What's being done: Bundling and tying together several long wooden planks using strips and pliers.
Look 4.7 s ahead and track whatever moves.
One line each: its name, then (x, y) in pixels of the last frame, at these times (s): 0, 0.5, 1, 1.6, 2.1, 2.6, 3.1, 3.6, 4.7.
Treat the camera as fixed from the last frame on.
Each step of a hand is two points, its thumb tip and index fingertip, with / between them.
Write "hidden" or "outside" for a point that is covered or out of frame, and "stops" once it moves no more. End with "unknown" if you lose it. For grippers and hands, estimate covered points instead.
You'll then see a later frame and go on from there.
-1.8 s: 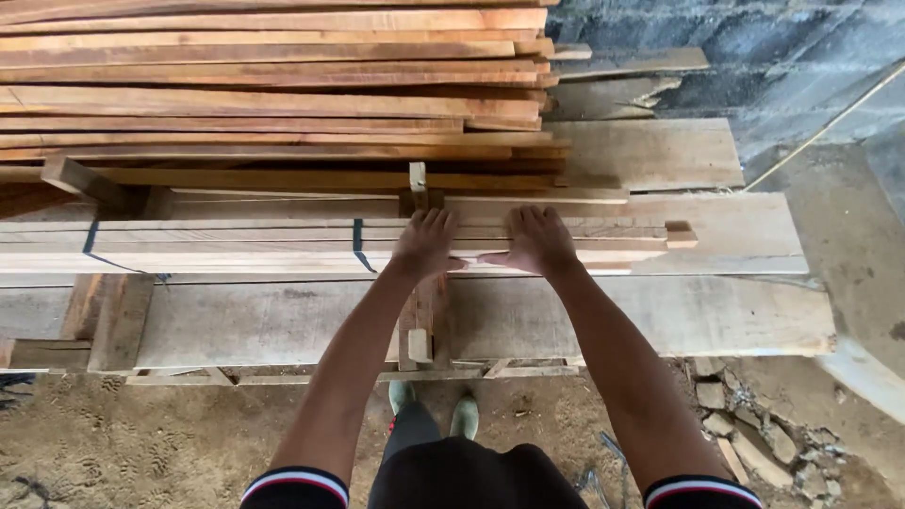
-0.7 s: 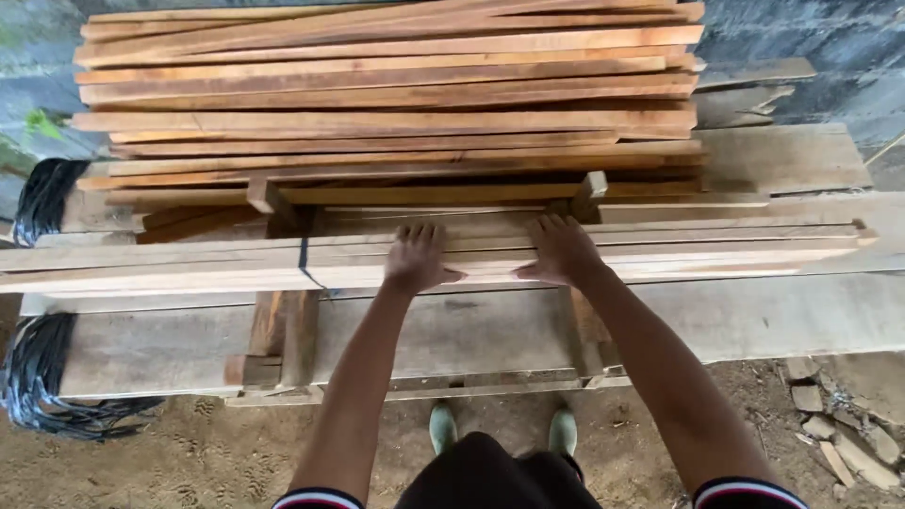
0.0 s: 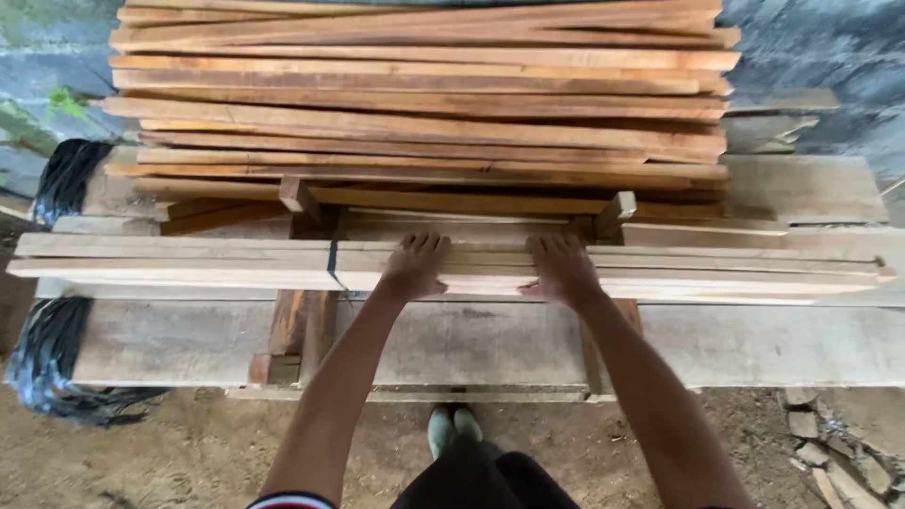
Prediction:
strapped bundle of long pale wooden planks: (467, 269) (451, 275) (452, 263) (423, 269) (422, 268) (410, 270) (398, 277) (381, 265) (394, 265)
left hand: (437, 285)/(443, 245) (360, 292)/(356, 242) (207, 286)/(196, 233) (217, 286)/(205, 241) (213, 288)/(199, 243) (195, 287)/(188, 240) (1, 239)/(41, 221) (60, 244)/(95, 227) (58, 233)/(98, 233)
right hand: (526, 290)/(530, 246) (482, 298)/(486, 250) (333, 297)/(336, 240) (321, 289)/(330, 245) (313, 290)/(330, 246) (316, 287)/(333, 243) (213, 287)/(245, 239) (168, 283)/(189, 240) (163, 274)/(202, 236)

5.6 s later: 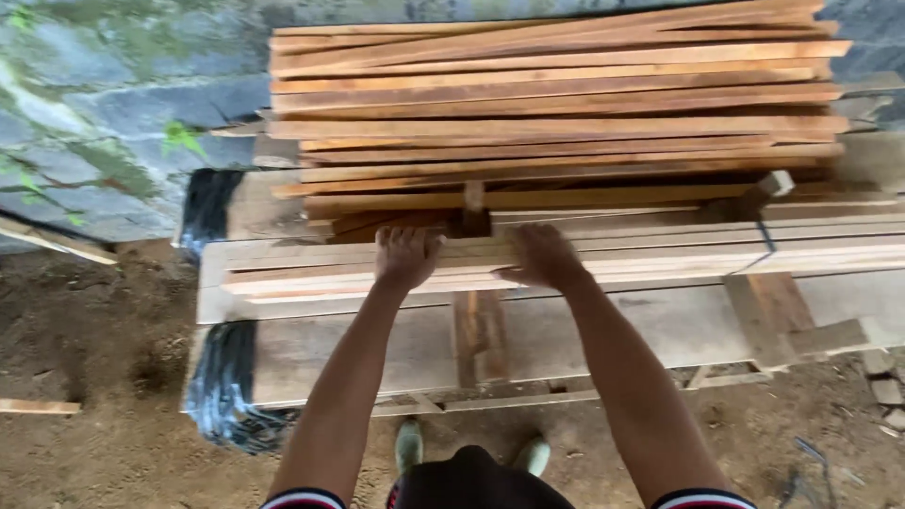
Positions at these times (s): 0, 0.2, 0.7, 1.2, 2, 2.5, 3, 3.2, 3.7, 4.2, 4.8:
strapped bundle of long pale wooden planks: (636, 254) (627, 255) (639, 245) (641, 250) (621, 249) (618, 253) (620, 276) (619, 270) (609, 243) (605, 240) (598, 245)
left hand: (433, 242)/(422, 241) (461, 245)/(450, 249) (469, 237)/(449, 251) (478, 237)/(459, 248) (580, 274)/(579, 228) (558, 278)/(561, 233) (565, 306)/(560, 263) (574, 296)/(563, 254) (555, 256)/(544, 223) (553, 255)/(541, 217) (548, 249)/(537, 217)
right hand: (503, 276)/(507, 234) (559, 274)/(560, 226) (622, 263)/(640, 219) (625, 263)/(642, 223) (663, 266)/(646, 214) (685, 270)/(698, 227) (692, 295)/(696, 253) (690, 283)/(693, 239) (668, 245)/(681, 208) stops

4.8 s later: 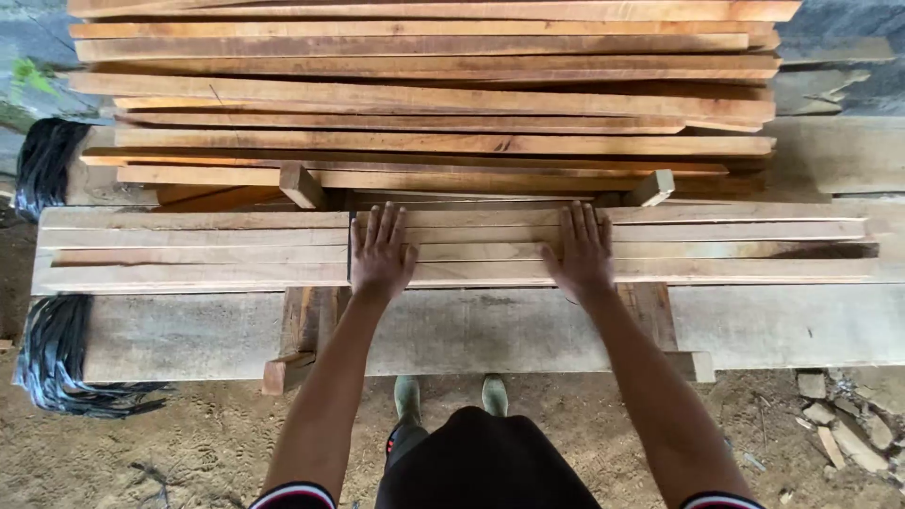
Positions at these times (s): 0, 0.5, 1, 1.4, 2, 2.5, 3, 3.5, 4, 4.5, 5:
left hand: (411, 247)/(403, 209) (471, 270)/(472, 228) (381, 293)/(391, 231) (413, 250)/(406, 220) (420, 220)/(415, 224) (423, 224)/(421, 228) (424, 220)/(421, 241) (426, 231)/(427, 214) (394, 274)/(402, 234) (385, 269)/(404, 237) (393, 263)/(410, 242)
right hand: (543, 248)/(563, 207) (483, 277)/(485, 231) (547, 278)/(552, 229) (533, 284)/(553, 234) (526, 225)/(545, 205) (511, 222)/(536, 239) (513, 219)/(534, 241) (540, 231)/(550, 219) (553, 286)/(557, 229) (561, 276)/(557, 231) (567, 278)/(560, 239)

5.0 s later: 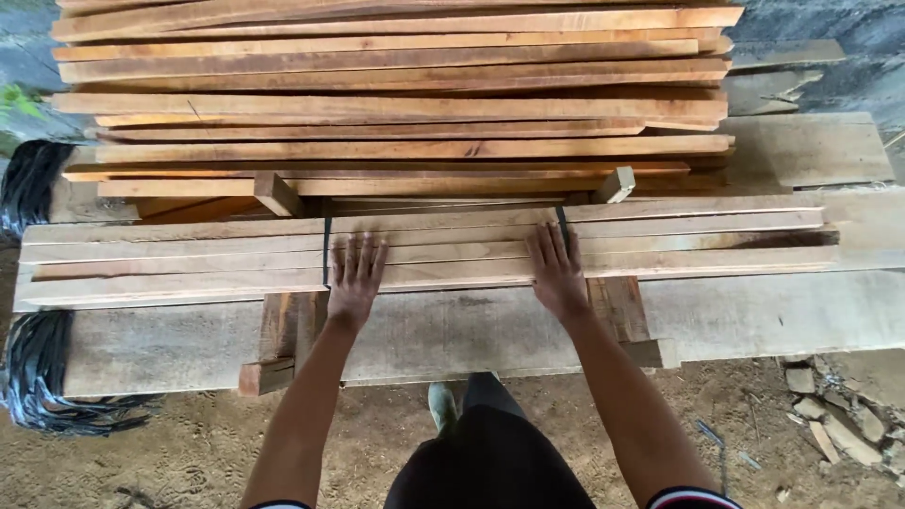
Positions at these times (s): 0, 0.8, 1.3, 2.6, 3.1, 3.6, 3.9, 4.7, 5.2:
strapped bundle of long pale wooden planks: (445, 249) (448, 255) (455, 233) (468, 226) (465, 226) (463, 246) (459, 285) (449, 281) (448, 267)
left hand: (371, 260)/(386, 238) (364, 284)/(385, 237) (359, 261)/(379, 219) (387, 254)/(392, 201) (406, 250)/(397, 205) (401, 273)/(393, 229) (396, 311)/(389, 265) (392, 296)/(390, 237) (374, 271)/(367, 231)
right hand: (539, 274)/(529, 234) (549, 279)/(531, 231) (562, 259)/(561, 226) (548, 246)/(536, 199) (528, 250)/(535, 199) (530, 272)/(544, 237) (529, 308)/(540, 267) (517, 286)/(528, 242) (514, 268)/(525, 233)

